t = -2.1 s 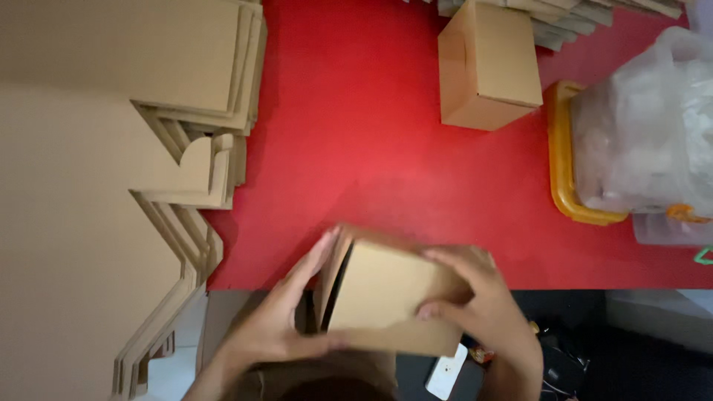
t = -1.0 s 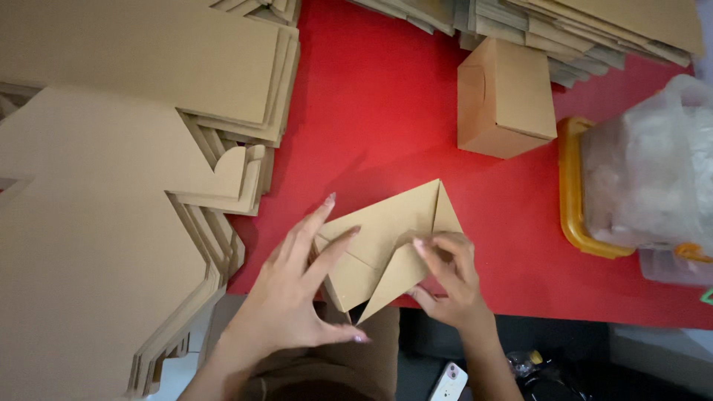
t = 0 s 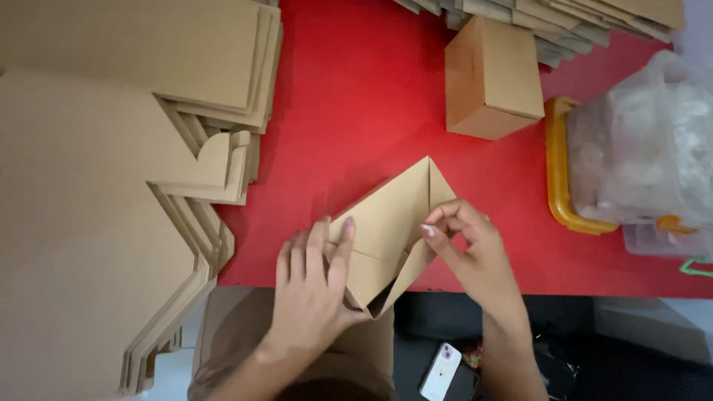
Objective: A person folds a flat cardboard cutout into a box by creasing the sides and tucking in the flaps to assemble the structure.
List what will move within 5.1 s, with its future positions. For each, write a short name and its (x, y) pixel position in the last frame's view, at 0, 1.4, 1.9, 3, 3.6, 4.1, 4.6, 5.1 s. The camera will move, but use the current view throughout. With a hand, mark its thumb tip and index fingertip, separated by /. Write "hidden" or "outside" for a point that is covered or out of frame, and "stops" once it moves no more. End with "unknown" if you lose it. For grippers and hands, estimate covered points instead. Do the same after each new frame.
folded brown cardboard box: (390, 236) (394, 235) (396, 236) (383, 262) stops
left hand: (375, 312)/(348, 222) (385, 314)/(347, 228) (420, 336)/(355, 248) (428, 287)/(416, 234) (435, 299)/(420, 228) (436, 276)/(412, 224) (438, 277)/(408, 229) (438, 266)/(401, 229)
right hand: (424, 228)/(428, 226) (451, 237)/(469, 250) (431, 223)/(465, 200) (418, 268)/(434, 222) (422, 266)/(435, 229) (423, 259)/(419, 227) (428, 246)/(425, 238) (410, 233)/(424, 189)

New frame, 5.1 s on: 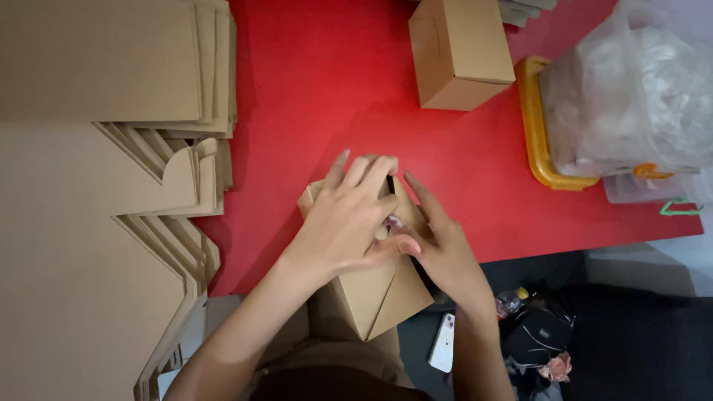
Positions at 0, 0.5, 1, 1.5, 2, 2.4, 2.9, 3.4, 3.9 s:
folded brown cardboard box: (368, 256) (369, 254) (372, 236) (374, 236) (363, 223) (415, 184) outside outside (610, 37)
left hand: (421, 251)/(383, 217) (407, 242)/(380, 196) (371, 270)/(312, 216) (349, 260)/(322, 216) (347, 260)/(293, 199) (394, 241)/(385, 188) (543, 81)/outside (519, 87)/outside (542, 121)/(515, 41)
right hand: (392, 220)/(401, 173) (407, 211)/(403, 178) (403, 206)/(405, 164) (416, 221)/(405, 187) (452, 240)/(449, 179) (404, 238)/(425, 192) (590, 56)/(593, 25) (590, 63)/(594, 15) (589, 105)/(568, 79)

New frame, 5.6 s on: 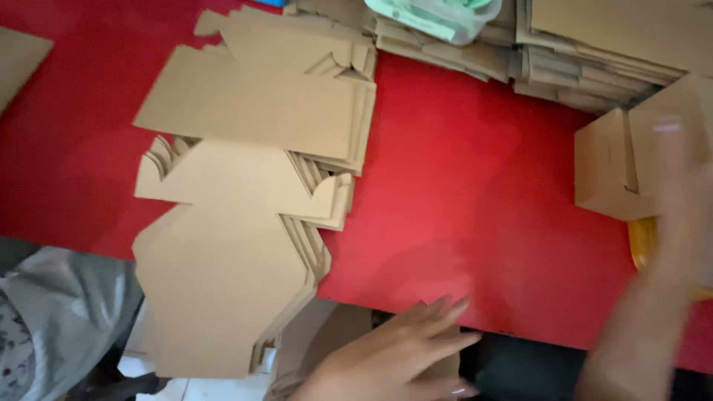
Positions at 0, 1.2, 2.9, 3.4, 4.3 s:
flat die-cut cardboard sheet: (239, 178) (238, 164) (411, 300) (420, 306) (446, 248)
left hand: (466, 380)/(478, 325) (242, 219)/(191, 185) (335, 399)/(340, 359) (423, 258)/(441, 229) (440, 228)/(425, 212)

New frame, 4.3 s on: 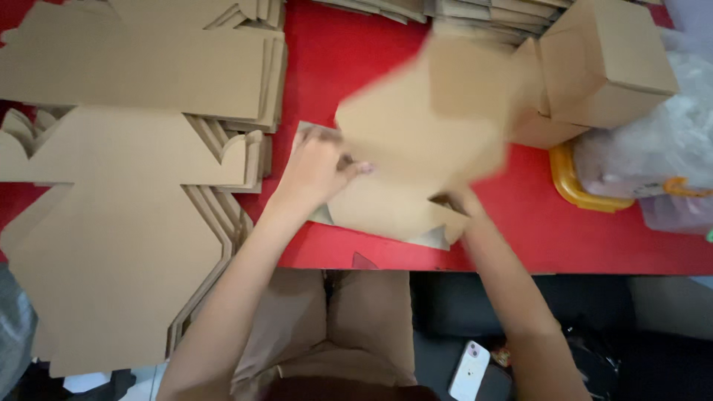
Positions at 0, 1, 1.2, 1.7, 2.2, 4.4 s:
flat die-cut cardboard sheet: (384, 200) (404, 218) (391, 221) (365, 236) (358, 246) (377, 238)
left hand: (363, 175)/(348, 161) (400, 232)/(337, 180) (386, 242)/(320, 191) (377, 244)/(390, 230) (377, 269)/(385, 243) (361, 274)/(369, 263)
right hand: (414, 177)/(400, 171) (462, 149)/(466, 129) (465, 171)/(472, 135) (418, 246)/(406, 205) (417, 248)/(425, 207) (434, 244)/(463, 266)

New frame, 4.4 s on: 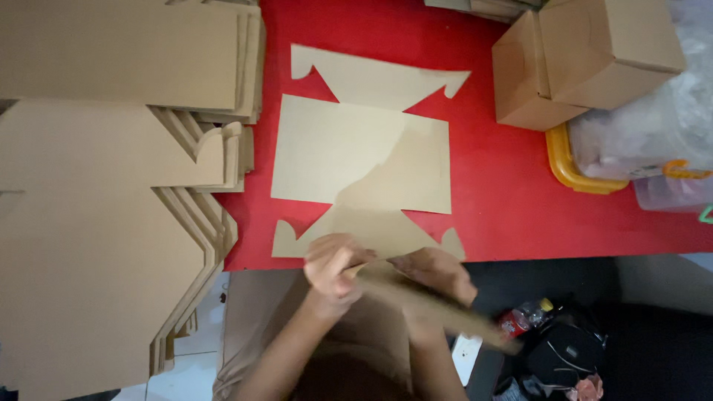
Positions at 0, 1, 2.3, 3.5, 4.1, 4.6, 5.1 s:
flat die-cut cardboard sheet: (368, 234) (356, 234) (364, 226) (356, 209) (372, 212) (376, 205) (373, 205)
left hand: (352, 282)/(360, 264) (319, 236)/(312, 222) (319, 123)/(275, 110) (397, 181)/(387, 123) (381, 135)/(362, 61) (408, 173)/(410, 137) (399, 177)/(409, 150)
right hand: (427, 235)/(457, 255) (403, 249)/(415, 260) (424, 170)/(454, 162) (410, 179)/(431, 142) (451, 180)/(461, 161) (428, 197)/(420, 177) (456, 179)/(479, 131)

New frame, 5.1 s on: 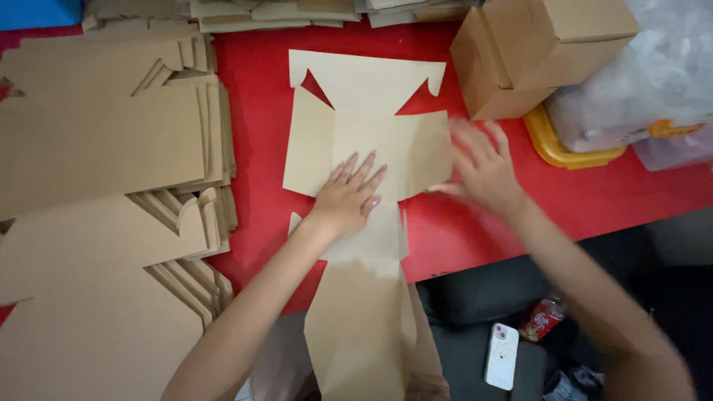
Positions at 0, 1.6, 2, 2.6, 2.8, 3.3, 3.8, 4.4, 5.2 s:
flat die-cut cardboard sheet: (362, 232) (344, 154) (298, 144) (308, 186) (303, 184) (296, 172) (300, 170) (302, 172) (297, 161)
right hand: (432, 191)/(442, 141) (457, 122)/(477, 77) (380, 276)/(383, 248) (464, 267)/(474, 246) (447, 242)/(497, 213) (426, 212)/(418, 213) (437, 204)/(421, 214) (422, 194)/(405, 198) (395, 196)/(385, 208)

